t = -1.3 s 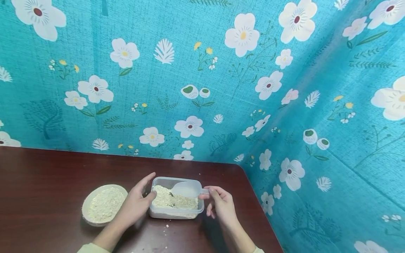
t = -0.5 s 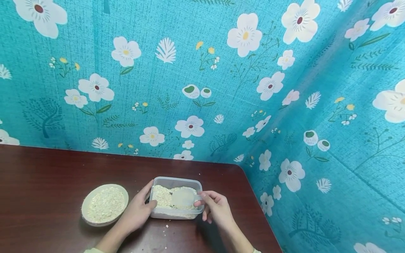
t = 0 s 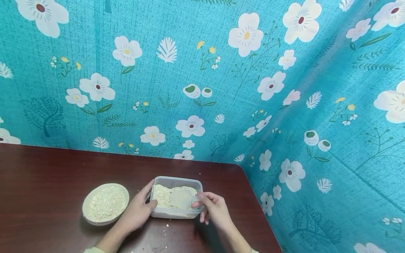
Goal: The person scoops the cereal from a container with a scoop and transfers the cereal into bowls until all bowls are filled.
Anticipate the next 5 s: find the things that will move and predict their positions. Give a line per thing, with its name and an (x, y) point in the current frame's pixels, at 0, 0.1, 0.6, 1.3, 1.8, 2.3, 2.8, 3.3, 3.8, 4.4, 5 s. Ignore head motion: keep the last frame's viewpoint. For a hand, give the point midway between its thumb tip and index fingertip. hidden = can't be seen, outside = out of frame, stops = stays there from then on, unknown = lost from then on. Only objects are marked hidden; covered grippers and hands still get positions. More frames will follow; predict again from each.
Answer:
translucent plastic scoop: (183, 199) (182, 199) (176, 197) (167, 194) (167, 193) (169, 193) (170, 193) (171, 192) (177, 193) (182, 190) (185, 182)
left hand: (158, 188) (158, 188) (158, 189) (158, 189) (158, 189) (158, 189) (158, 189) (159, 189) (159, 189) (159, 186) (161, 175)
right hand: (200, 196) (199, 197) (191, 197) (180, 196) (180, 196) (182, 197) (184, 196) (188, 197) (193, 197) (200, 196) (206, 190)

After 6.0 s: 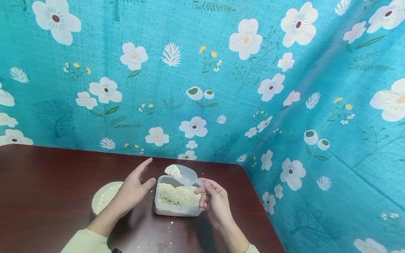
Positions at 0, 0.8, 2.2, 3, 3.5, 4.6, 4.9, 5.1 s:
translucent plastic scoop: (185, 175) (157, 178) (131, 189) (130, 193) (129, 195) (120, 198) (122, 196) (128, 190)
left hand: (156, 167) (135, 170) (100, 189) (100, 195) (99, 194) (97, 191) (95, 188) (96, 185)
right hand: (205, 181) (179, 180) (153, 186) (150, 187) (146, 188) (137, 203) (140, 197) (146, 191)

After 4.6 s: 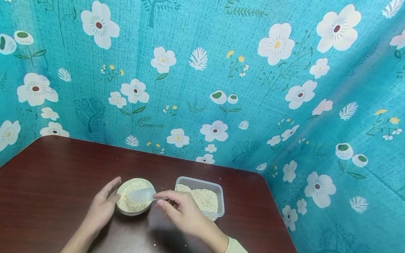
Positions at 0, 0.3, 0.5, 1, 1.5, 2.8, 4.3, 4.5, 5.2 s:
translucent plastic scoop: (143, 195) (145, 193) (151, 188) (162, 189) (175, 188) (216, 199) (211, 203) (210, 202) (205, 202)
left hand: (122, 186) (121, 183) (121, 180) (130, 175) (147, 175) (182, 184) (180, 188) unknown
right hand: (158, 201) (162, 196) (168, 191) (182, 184) (197, 185) (237, 198) (228, 199) (226, 199) (221, 199)

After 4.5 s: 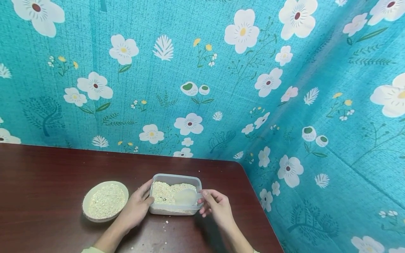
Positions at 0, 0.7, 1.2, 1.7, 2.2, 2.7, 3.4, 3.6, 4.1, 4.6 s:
translucent plastic scoop: (187, 197) (181, 198) (174, 197) (168, 197) (168, 198) (169, 198) (171, 195) (172, 195) (174, 193) (179, 189)
right hand: (203, 193) (198, 193) (189, 194) (183, 195) (184, 196) (185, 198) (190, 200) (191, 199) (194, 199) (199, 195)

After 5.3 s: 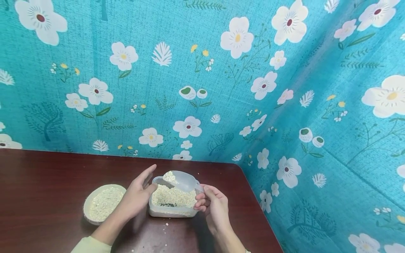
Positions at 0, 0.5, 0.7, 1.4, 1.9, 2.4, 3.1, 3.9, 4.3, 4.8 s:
translucent plastic scoop: (184, 181) (177, 182) (172, 183) (142, 181) (128, 184) (123, 188) (113, 195) (111, 195) (130, 191) (166, 190)
left hand: (159, 173) (150, 176) (143, 176) (113, 178) (90, 182) (90, 190) (92, 195) (92, 189) (99, 184) (118, 180)
right hand: (205, 187) (199, 187) (195, 186) (167, 181) (155, 180) (149, 182) (128, 199) (130, 202) (149, 192) (184, 190)

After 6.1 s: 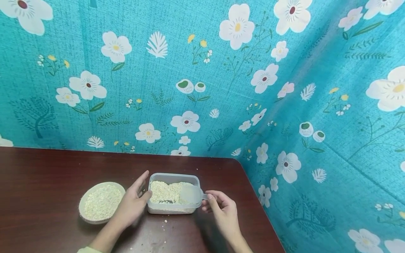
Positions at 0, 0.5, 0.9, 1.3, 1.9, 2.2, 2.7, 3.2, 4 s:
translucent plastic scoop: (192, 195) (190, 196) (189, 196) (188, 197) (189, 197) (188, 197) (181, 198) (167, 197) (166, 198)
right hand: (209, 196) (206, 195) (203, 195) (204, 193) (206, 191) (205, 192) (195, 193) (182, 194) (183, 193)

